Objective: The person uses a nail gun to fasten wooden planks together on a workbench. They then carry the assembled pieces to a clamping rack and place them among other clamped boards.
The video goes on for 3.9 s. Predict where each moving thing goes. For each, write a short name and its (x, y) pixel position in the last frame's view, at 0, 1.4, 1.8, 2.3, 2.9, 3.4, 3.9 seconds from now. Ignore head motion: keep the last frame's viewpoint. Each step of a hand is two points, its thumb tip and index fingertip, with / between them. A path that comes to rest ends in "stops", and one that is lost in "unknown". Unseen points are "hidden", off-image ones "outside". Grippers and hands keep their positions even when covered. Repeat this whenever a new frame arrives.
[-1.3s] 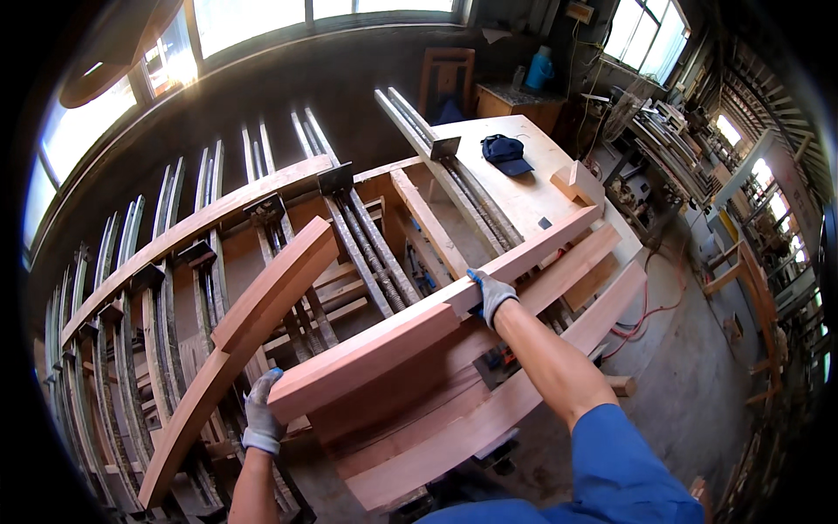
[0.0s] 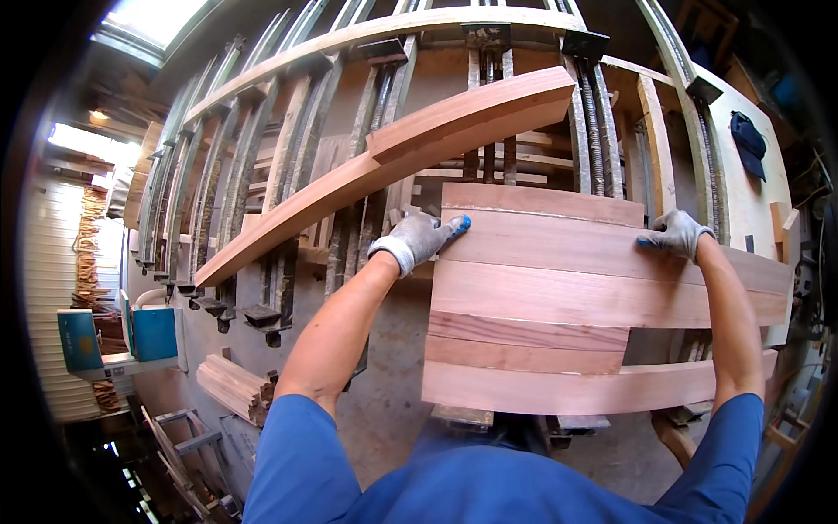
stepped wooden plank with glued strip: (380, 162) (366, 169) (368, 169) outside hidden (624, 67) (618, 138)
left hand: (469, 226)/(431, 245) (354, 204)/(328, 159) (343, 200)/(331, 177) (388, 26)/outside unknown
right hand: (641, 241)/(658, 240) (634, 246)/(652, 221) (585, 253)/(598, 224) (477, 41)/outside unknown

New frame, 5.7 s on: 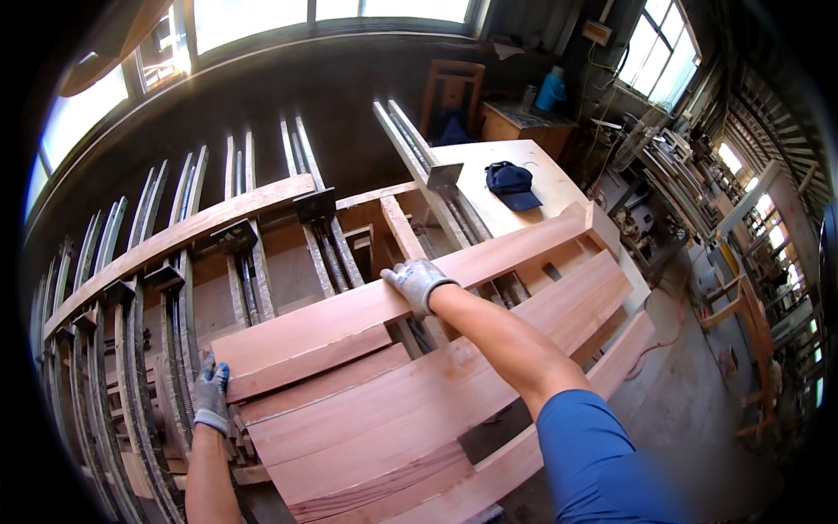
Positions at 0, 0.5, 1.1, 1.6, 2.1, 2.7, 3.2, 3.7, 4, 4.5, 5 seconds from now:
stepped wooden plank with glued strip: (393, 300) (387, 308) (381, 305) (392, 306) (391, 277) stops
left hand: (221, 365)/(214, 352) (247, 361)/(237, 347) (241, 360)/(235, 348) (250, 363)/(239, 354) (295, 414)/(252, 381) (289, 400)/(246, 369) (401, 510)/(385, 482) outside (561, 523)/(551, 516) (560, 494)/(545, 490) (666, 418)/(657, 413)
right hand: (416, 302)/(392, 278) (440, 307)/(409, 265) (436, 305)/(406, 267) (433, 301)/(405, 263) (379, 365)/(384, 330) (522, 516)/(524, 503) outside outside outside outside outside

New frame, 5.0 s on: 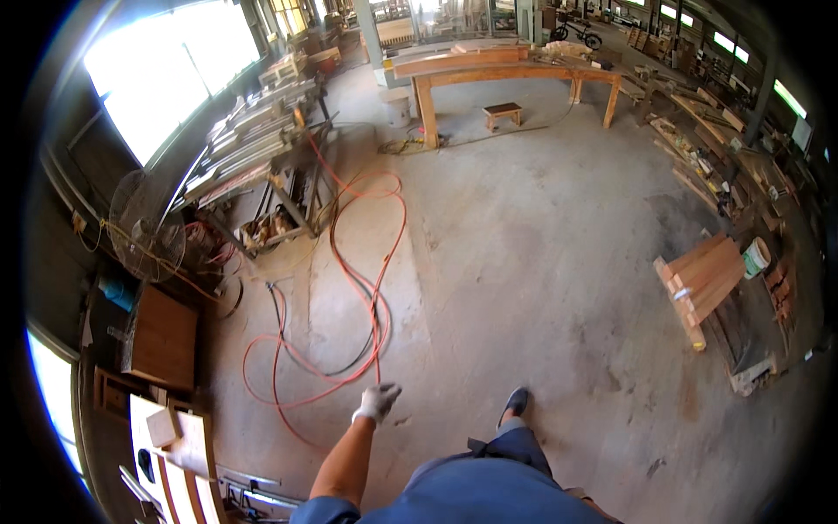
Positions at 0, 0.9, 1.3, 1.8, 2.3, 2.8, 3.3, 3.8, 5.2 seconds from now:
long stepped reddish plank: (452, 60) (452, 60) (452, 60) (452, 60) (452, 60) (452, 60) (452, 60) (467, 69) (474, 77)
left hand: (400, 388)/(394, 386) (451, 263)/(444, 272) (456, 207)/(454, 211) (470, 220)/(473, 225) (490, 101)/(491, 105) (500, 61)/(509, 65) (473, 68)/(468, 68) (459, 75)/(457, 71) (469, 87)/(465, 86)
right hand: (554, 491)/(557, 497) (592, 316)/(591, 328) (590, 261)/(590, 268) (572, 152)/(571, 153) (526, 92)/(530, 96) (502, 62)/(500, 58) (547, 113)/(552, 117) (547, 108)/(549, 112) (491, 66)/(486, 62)

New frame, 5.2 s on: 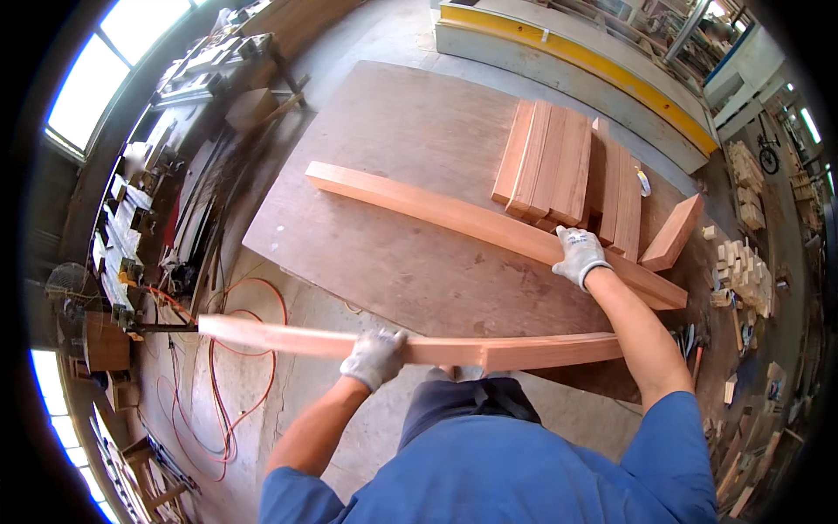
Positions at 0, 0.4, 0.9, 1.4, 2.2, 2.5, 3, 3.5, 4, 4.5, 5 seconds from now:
long stepped reddish plank: (426, 350) (395, 428) (446, 501) (407, 505) outside outside outside outside outside outside outside
long stepped reddish plank: (504, 233) (504, 226) (456, 254) (327, 358) (264, 476) (250, 493) (239, 498) outside outside outside outside
left hand: (398, 358)/(395, 345) (379, 473)/(358, 457) (474, 508)/(455, 515) (448, 502)/(457, 509) outside outside outside outside outside outside outside
right hand: (556, 266)/(562, 234) (542, 261)/(549, 231) (517, 279)/(509, 261) (418, 358)/(423, 345) (282, 461)/(276, 436) (255, 477)/(247, 457) (241, 486)/(234, 467) outside/(218, 513) outside outside outside

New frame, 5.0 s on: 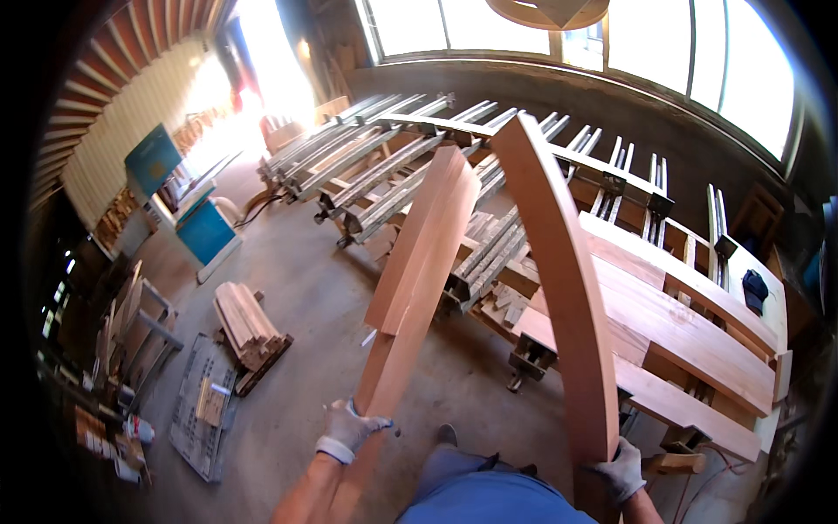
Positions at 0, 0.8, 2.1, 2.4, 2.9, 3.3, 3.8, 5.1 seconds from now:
long stepped reddish plank: (397, 334) (471, 181) (516, 166) stops
long stepped reddish plank: (580, 334) (727, 295) (660, 295) (660, 258) (662, 254) (657, 249) (660, 248) (665, 253)
left hand: (390, 419)/(371, 410) (420, 221)/(410, 202) (501, 233)/(509, 194) (541, 230)/(543, 197) (568, 226)/(573, 209) (571, 224)/(574, 208) (576, 230)/(582, 218) (594, 229)/(578, 236)
right hand: (584, 465)/(602, 446) (720, 284)/(725, 277) (701, 275)/(693, 286) (694, 268)/(689, 286) (690, 258)/(687, 279) (684, 251)/(684, 279) (691, 244)/(691, 271) (666, 249)/(679, 256)

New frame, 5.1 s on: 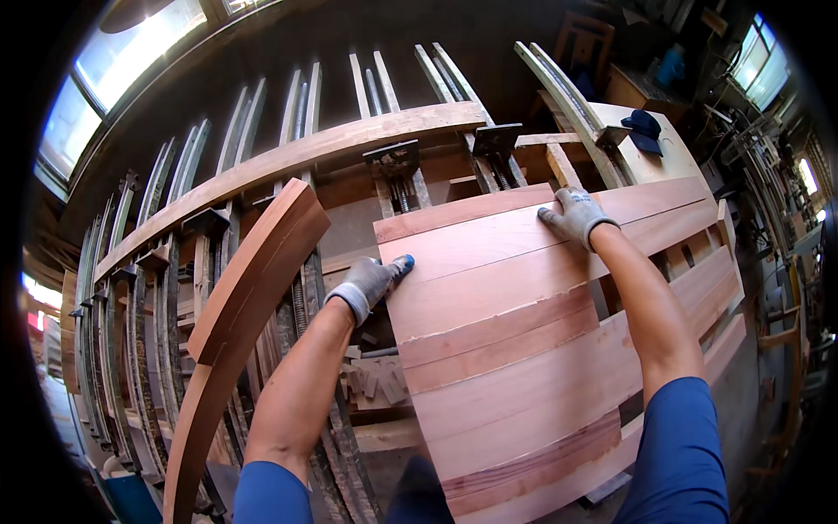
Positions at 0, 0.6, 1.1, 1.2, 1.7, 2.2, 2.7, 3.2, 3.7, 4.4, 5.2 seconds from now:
long stepped reddish plank: (224, 347) (224, 347) (224, 347) (224, 347) (224, 347) (224, 347) (224, 347) (224, 347) (221, 363) (215, 413) hidden
long stepped reddish plank: (550, 228) (542, 226) (551, 225) (546, 228) (538, 229) (537, 228) (533, 226) (544, 219) stops
left hand: (406, 259)/(389, 285) (411, 257)/(399, 283) (397, 252)/(389, 258) (386, 232)/(390, 242) (388, 223)/(388, 235) (388, 222)/(388, 237) (384, 225)/(388, 247) (375, 269)/(347, 261) (222, 425)/(187, 399) (204, 423)/(176, 401) (351, 338)/(257, 260)
right hand: (540, 211)/(559, 199) (543, 213)/(559, 204) (533, 220)/(559, 195) (526, 232)/(557, 200) unknown

